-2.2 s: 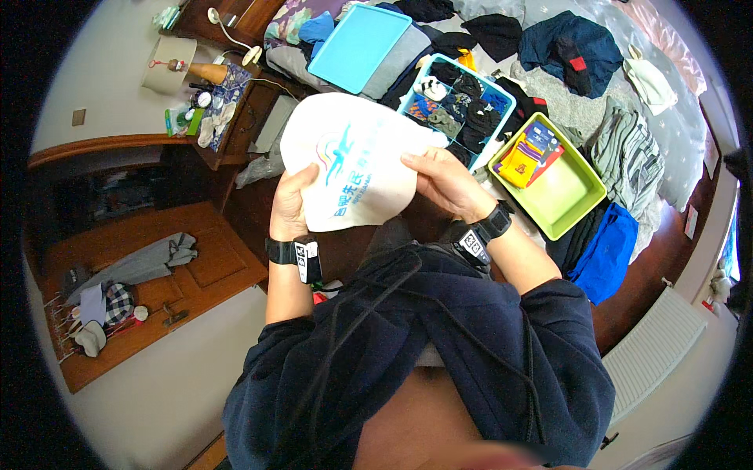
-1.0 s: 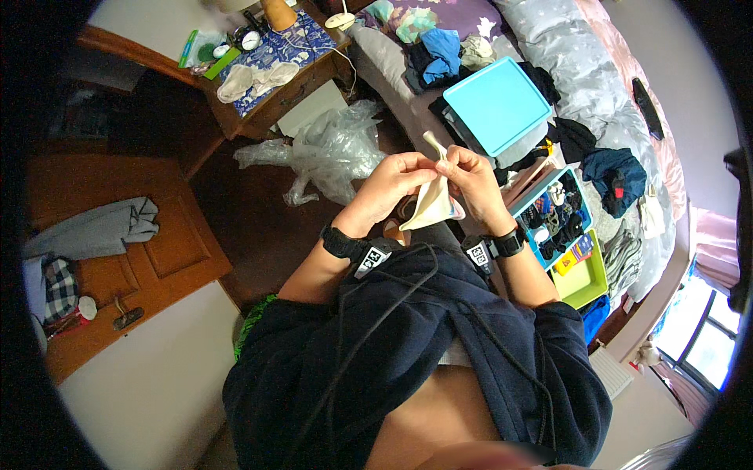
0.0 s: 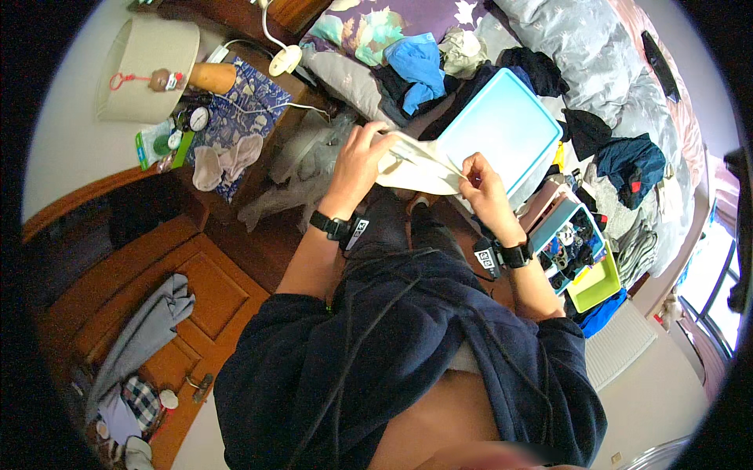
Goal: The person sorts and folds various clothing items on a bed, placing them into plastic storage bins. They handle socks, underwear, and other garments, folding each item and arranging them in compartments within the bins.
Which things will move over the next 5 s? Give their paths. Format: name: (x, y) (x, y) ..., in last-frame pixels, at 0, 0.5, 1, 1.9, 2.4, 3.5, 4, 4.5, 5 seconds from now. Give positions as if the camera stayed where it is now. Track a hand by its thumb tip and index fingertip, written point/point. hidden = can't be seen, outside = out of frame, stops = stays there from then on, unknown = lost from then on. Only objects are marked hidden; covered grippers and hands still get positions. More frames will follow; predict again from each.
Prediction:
white swim cap with blue logo: (418, 166) (347, 122) (330, 127) (320, 124) (315, 125) (326, 127) (351, 121) (365, 127) (373, 119)
light blue underwear: (416, 70) (416, 70) (423, 60) (464, 41) stops
black underwear: (393, 87) (393, 87) (393, 87) (427, 101) (422, 101) (422, 85) (429, 76) (435, 103) (473, 128)
left hand: (377, 151)/(392, 137) (334, 147)/(341, 121) (315, 140)/(320, 123) (306, 137)/(321, 122) (304, 139)/(319, 133) (314, 138)/(328, 127) (336, 127)/(347, 118) (386, 97)/(391, 89) (468, 153)/(475, 126)
right hand: (459, 179)/(464, 173) (388, 113)/(398, 107) (440, 61)/(448, 63) (422, 116)/(429, 116) (423, 109)/(434, 115) (455, 88)/(444, 92) (460, 65)/(444, 64) (469, 147)/(470, 145) (459, 158)/(485, 107)

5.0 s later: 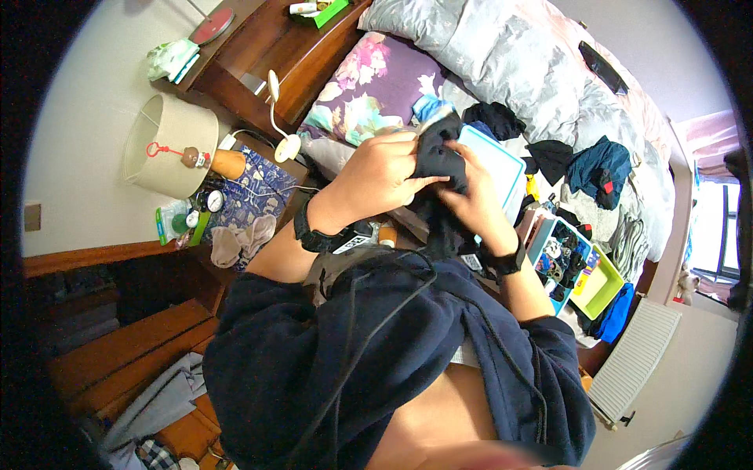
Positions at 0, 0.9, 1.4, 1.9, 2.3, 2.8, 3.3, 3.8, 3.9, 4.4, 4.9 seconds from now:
white swim cap with blue logo: (372, 181) (389, 154) (405, 172) (418, 188) (425, 183) (434, 177) (429, 159) (448, 131) (453, 140) (415, 189) (449, 139)
black underwear: (440, 170) (469, 185) (455, 163) (457, 143) (457, 140) (480, 159) (476, 159) (488, 182) (500, 169) (463, 197) (487, 147)
left hand: (436, 181)/(436, 164) (427, 112)/(427, 108) (447, 156)/(457, 156) (448, 157)/(459, 141) (464, 149)/(469, 131) (466, 137)/(479, 133) (462, 129)/(463, 120) (478, 186)/(495, 179) (458, 152)/(478, 130) (447, 153)/(469, 131) (433, 164)/(436, 145)
right hand: (435, 194)/(444, 154) (485, 196)/(481, 182) (508, 144)/(499, 127) (504, 163)/(488, 142) (455, 174)/(471, 139) (482, 171)/(475, 159) (475, 179)/(465, 167) (499, 166)/(488, 159) (514, 163)/(502, 158) (471, 196)/(453, 175) (474, 160)/(475, 142)

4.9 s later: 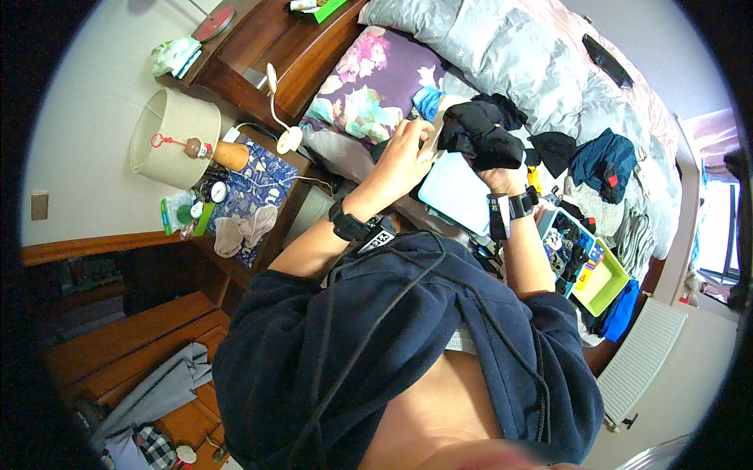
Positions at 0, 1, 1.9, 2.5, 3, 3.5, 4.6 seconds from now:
white swim cap with blue logo: (440, 123) (446, 151) (472, 127) (369, 191) (313, 217) (302, 188) (471, 271)
black underwear: (480, 133) (495, 132) (407, 169) (364, 189) (312, 216) (304, 194) hidden
dark gray underwear: (392, 149) (392, 149) (392, 149) (392, 149) (405, 162) (400, 154) (521, 281)
left hand: (425, 148)/(427, 130) (443, 145)/(444, 151) (459, 159)/(451, 152) (349, 176)/(356, 178) (298, 213)/(303, 216) (291, 184)/(285, 191) (516, 265)/(521, 252)
right hand: (467, 146)/(468, 128) (490, 134)/(488, 115) (483, 122)/(473, 114) (371, 194)/(365, 187) (405, 187)/(407, 176) (400, 150)/(401, 149) (555, 291)/(547, 277)

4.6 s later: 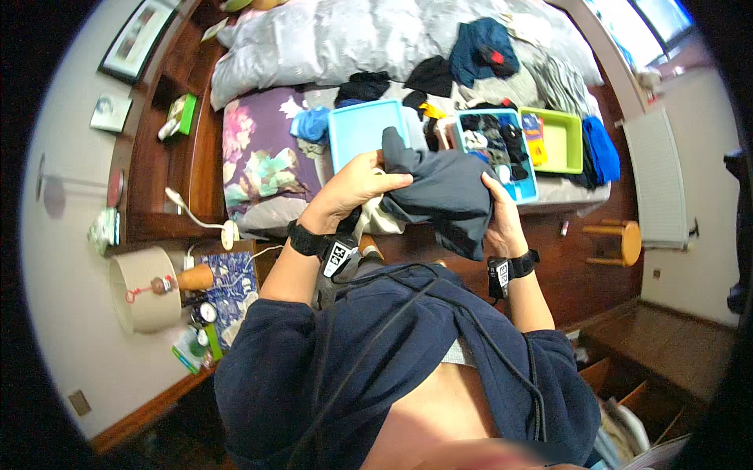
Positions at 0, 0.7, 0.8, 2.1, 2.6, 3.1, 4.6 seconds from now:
white swim cap with blue logo: (379, 216) (456, 267) (458, 267) (502, 282) (499, 286) (522, 247) (513, 238)
dark gray underwear: (441, 190) (548, 284) (547, 283) (556, 263) (562, 253) (588, 262) hidden
left hand: (408, 179)/(413, 168) (488, 260)/(490, 247) (492, 257)/(494, 244) (550, 278)/(559, 266) (557, 257)/(551, 254) (544, 230)/(550, 207) (567, 260)/(561, 255)
right hand: (487, 173)/(473, 169) (597, 285)/(600, 280) (598, 279)/(599, 274) (548, 261)/(548, 251) (551, 275)/(569, 233) (581, 276)/(596, 241) (519, 249)/(527, 241)

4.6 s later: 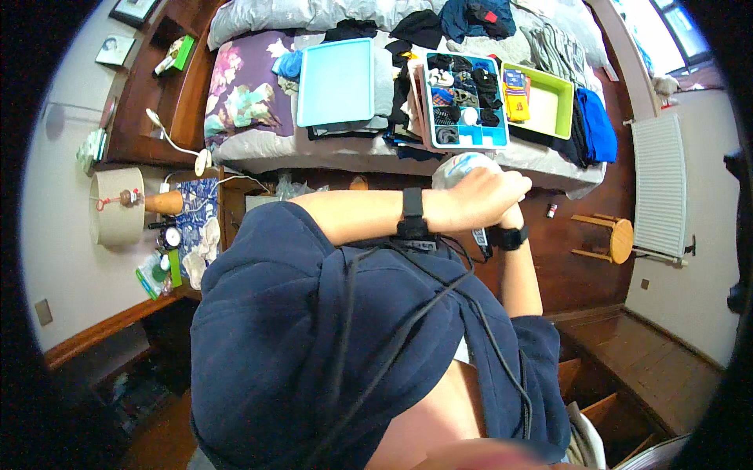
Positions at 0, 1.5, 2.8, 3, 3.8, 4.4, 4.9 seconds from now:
white swim cap with blue logo: (461, 173) (486, 161) (271, 94) (295, 78) hidden hidden hidden
dark gray underwear: hidden (477, 164) (271, 85) hidden hidden hidden hidden
black sock with red patches: hidden hidden (478, 55) (478, 55) (477, 73) (481, 18) (491, 11)
black sock with red patches: (486, 15) (486, 15) (486, 15) (486, 15) (486, 15) (486, 15) (503, 17)
left hand: (520, 200)/(512, 193) (465, 166)/(471, 166) (255, 88)/(253, 95) (297, 46)/(282, 44) (478, 66)/(473, 66) (485, 15)/(480, 19) (489, 7)/(488, 9)
right hand: (466, 183)/(475, 175) (473, 175)/(483, 164) (567, 198)/(568, 190) (615, 192)/(613, 186) (585, 177)/(579, 177) (578, 171)/(573, 173) (589, 154)/(585, 154)

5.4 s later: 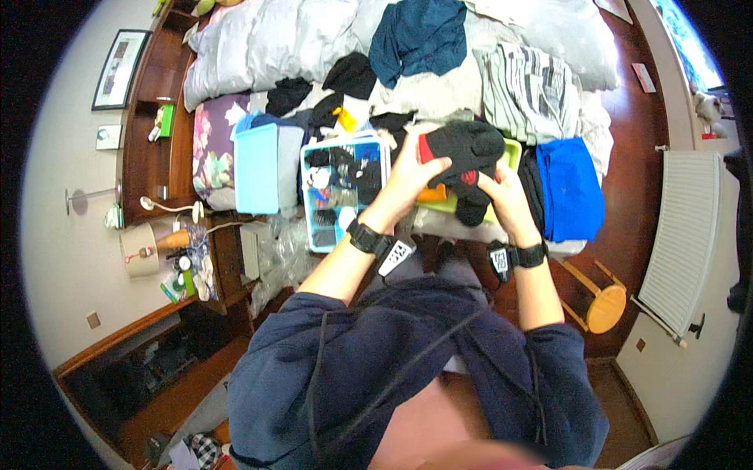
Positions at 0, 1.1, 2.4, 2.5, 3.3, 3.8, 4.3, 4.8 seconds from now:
black sock with red patches: (459, 146) (381, 187) (350, 210) (346, 214) (355, 223) (352, 206) (358, 231) (343, 234)
black sock with red patches: (469, 194) (392, 243) (332, 173) (323, 172) (332, 188) (335, 187) hidden hidden
left hand: (449, 160)/(450, 139) (378, 183)/(378, 167) (316, 219)/(332, 209) (325, 222)/(340, 215) (337, 250)/(329, 230) (345, 225)/(341, 207) (343, 255)/(340, 214) (338, 246)/(337, 227)
right hand: (471, 175)/(465, 166) (397, 179)/(384, 164) (368, 193)/(358, 169) (343, 201)/(331, 177) (359, 215)/(358, 201) (337, 230)/(348, 193) (354, 227)/(359, 206) (400, 226)/(404, 229)

